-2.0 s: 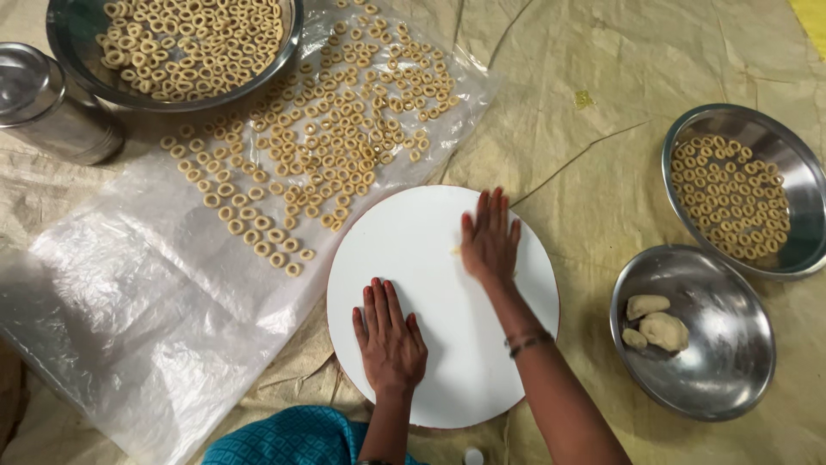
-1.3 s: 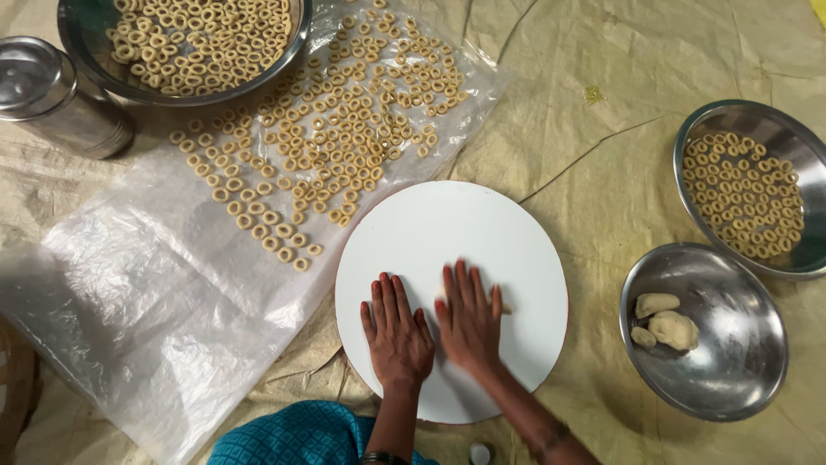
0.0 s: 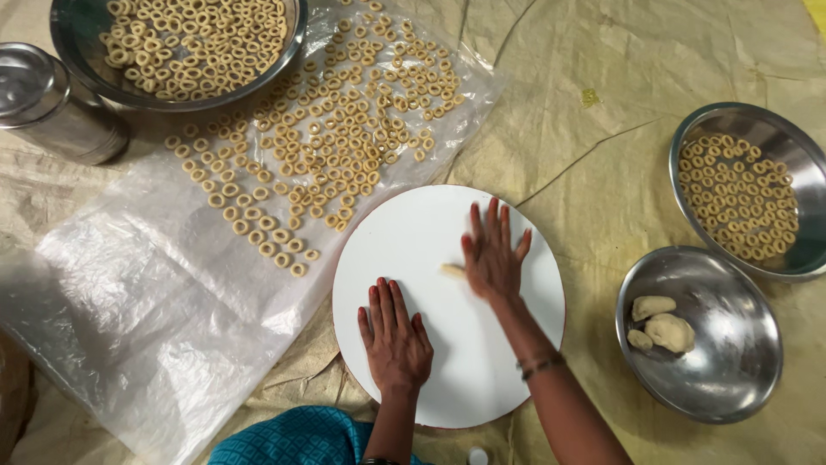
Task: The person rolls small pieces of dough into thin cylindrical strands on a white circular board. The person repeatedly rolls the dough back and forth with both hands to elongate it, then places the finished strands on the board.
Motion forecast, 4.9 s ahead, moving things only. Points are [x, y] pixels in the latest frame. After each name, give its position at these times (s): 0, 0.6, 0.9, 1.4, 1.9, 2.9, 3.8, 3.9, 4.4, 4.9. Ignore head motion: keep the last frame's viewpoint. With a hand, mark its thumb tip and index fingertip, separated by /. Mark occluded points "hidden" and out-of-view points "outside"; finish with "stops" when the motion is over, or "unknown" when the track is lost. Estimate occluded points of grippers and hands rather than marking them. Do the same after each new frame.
pale dough strand: [478, 274] [484, 268] [480, 287] [479, 298] [481, 308] [475, 317] [474, 317] [472, 314] [479, 291] [497, 276]
left hand: [415, 316]/[389, 283] [417, 314]/[391, 282] [417, 315]/[392, 282] [417, 314]/[390, 282] [418, 314]/[391, 280] [420, 313]/[389, 281] [420, 317]/[391, 285] [420, 317]/[391, 284] [420, 316]/[393, 284] [432, 344]/[404, 306]
right hand: [460, 238]/[475, 207] [472, 228]/[486, 197] [466, 262]/[478, 228] [462, 279]/[482, 247] [443, 303]/[441, 269] [425, 319]/[423, 283] [429, 316]/[427, 281] [429, 310]/[428, 274] [452, 270]/[461, 236] outside/[521, 448]

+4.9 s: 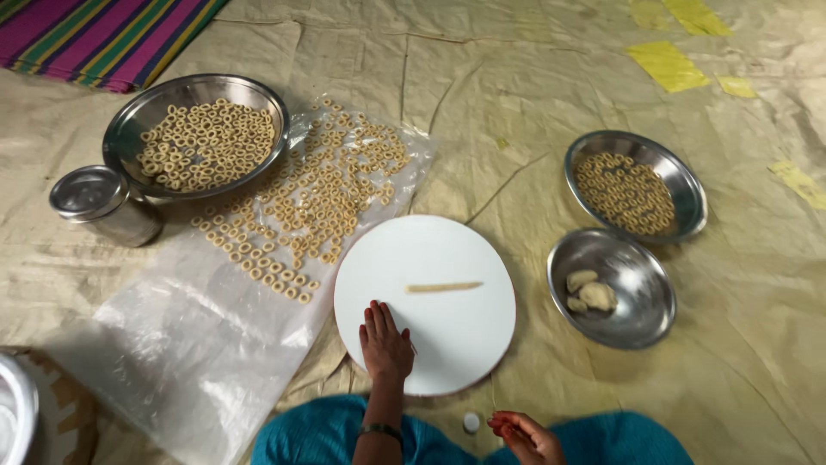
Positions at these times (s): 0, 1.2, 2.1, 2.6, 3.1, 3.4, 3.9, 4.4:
left hand: [405, 331]/[380, 305] outside [343, 221]/[296, 195] [371, 208]/[354, 169] [378, 246]/[363, 220] [351, 243]/[337, 219] [406, 228]/[385, 210] [464, 269]/[445, 238]
right hand: [500, 424]/[492, 410] outside [534, 255]/[545, 243] [455, 194]/[467, 185] [505, 269]/[515, 255] [541, 313]/[536, 277] [499, 302]/[498, 273] [476, 283]/[480, 261]

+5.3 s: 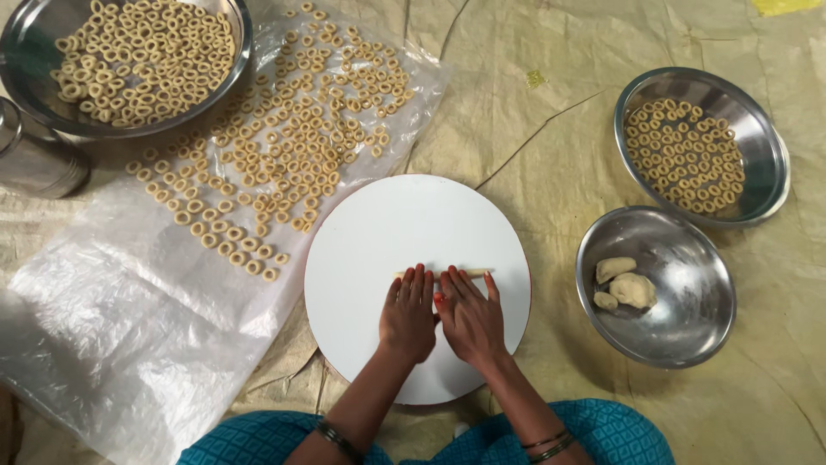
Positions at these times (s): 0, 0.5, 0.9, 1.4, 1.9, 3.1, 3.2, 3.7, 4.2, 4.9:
pale dough strand: [443, 274] [442, 267] [443, 271] [443, 267] [441, 251] [434, 262] [435, 274] [443, 246] [442, 288] [441, 295]
left hand: [434, 312]/[428, 270] [436, 291]/[430, 248] [441, 313]/[435, 270] [434, 289]/[432, 249] [393, 253]/[384, 220] [395, 252]/[385, 217] [396, 252]/[387, 219] [396, 252]/[383, 215] [403, 255]/[389, 217] [406, 254]/[394, 217]
right hand: [439, 295]/[447, 272] [440, 286]/[451, 253] [446, 290]/[452, 267] [443, 285]/[454, 256] [400, 256]/[414, 221] [394, 280]/[401, 246] [389, 304]/[399, 271] [402, 206]/[413, 177] [395, 301]/[403, 266] [395, 306]/[407, 270]

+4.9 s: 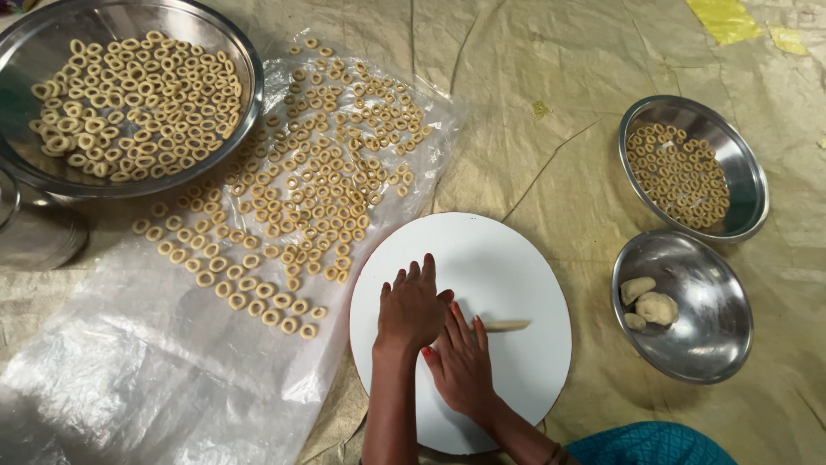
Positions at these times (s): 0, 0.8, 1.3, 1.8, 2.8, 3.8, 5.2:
pale dough strand: [474, 327] [472, 318] [463, 270] [467, 301] [461, 280] [455, 278] [452, 301]
left hand: [445, 293]/[424, 255] [451, 297]/[427, 257] [446, 296]/[422, 256] [447, 297]/[423, 258] [445, 294]/[421, 256] [436, 288]/[413, 250] [428, 285]/[405, 247]
right hand: [427, 343]/[436, 305] [464, 332]/[469, 295] [458, 236]/[463, 206] [470, 297]/[470, 264] [474, 259]/[481, 230] [425, 270]/[434, 234] [472, 296]/[471, 267]

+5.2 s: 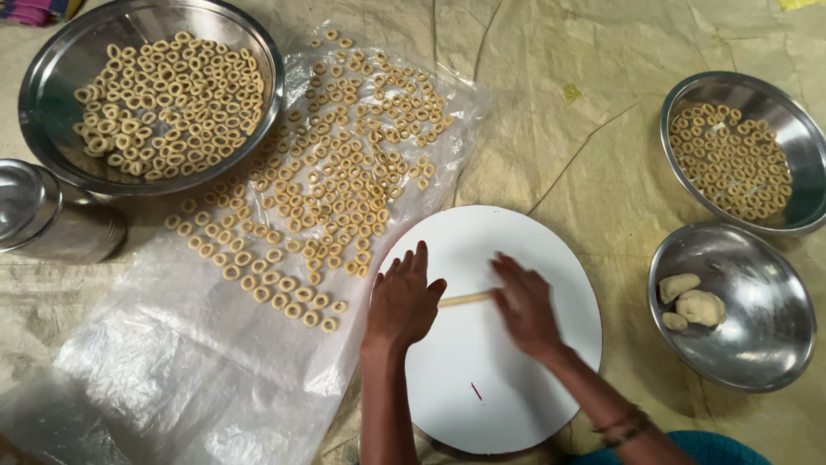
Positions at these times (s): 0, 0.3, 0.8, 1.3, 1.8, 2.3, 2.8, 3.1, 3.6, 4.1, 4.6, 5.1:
pale dough strand: [470, 298] [482, 292] [484, 288] [491, 295] [487, 292] [447, 272] [408, 260] [406, 260] [443, 267] [489, 306] [487, 318] [489, 308]
short pale dough strand: hidden hidden hidden hidden hidden [540, 284] [482, 245] [455, 226] [462, 219] stops
left hand: [441, 282]/[419, 242] [453, 285]/[442, 257] [479, 305]/[482, 283] [491, 296]/[485, 300] [494, 293]/[491, 306] [437, 245]/[458, 256] [393, 238]/[400, 238] [393, 243]/[394, 237] [431, 252]/[432, 247] [426, 253]/[437, 243] [390, 238]/[405, 225] [394, 235]/[404, 223]
right hand: [491, 293]/[491, 263] [515, 302]/[516, 279] [487, 299]/[488, 291] [496, 305]/[494, 292] [502, 298]/[499, 287] [551, 264]/[541, 258] [506, 227]/[497, 224] [479, 211]/[484, 207] [476, 277]/[465, 267] [513, 314]/[510, 303] [446, 285]/[474, 247] [449, 265]/[471, 228]

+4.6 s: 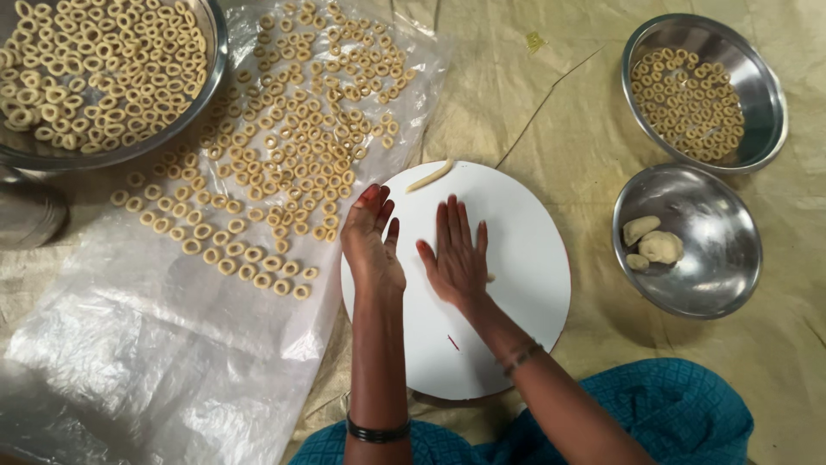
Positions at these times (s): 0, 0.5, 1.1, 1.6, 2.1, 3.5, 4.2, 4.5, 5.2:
pale dough strand: [462, 274] [463, 264] [467, 300] [470, 241] [464, 260] [472, 235] [472, 252] [471, 253] [473, 234]
right hand: [420, 246]/[444, 207] [421, 226]/[440, 189] [418, 309]/[427, 266] [450, 204]/[459, 169] [440, 253]/[455, 215] [465, 195]/[477, 164] [457, 231]/[466, 195] [460, 229]/[470, 193] [472, 192]/[481, 162]

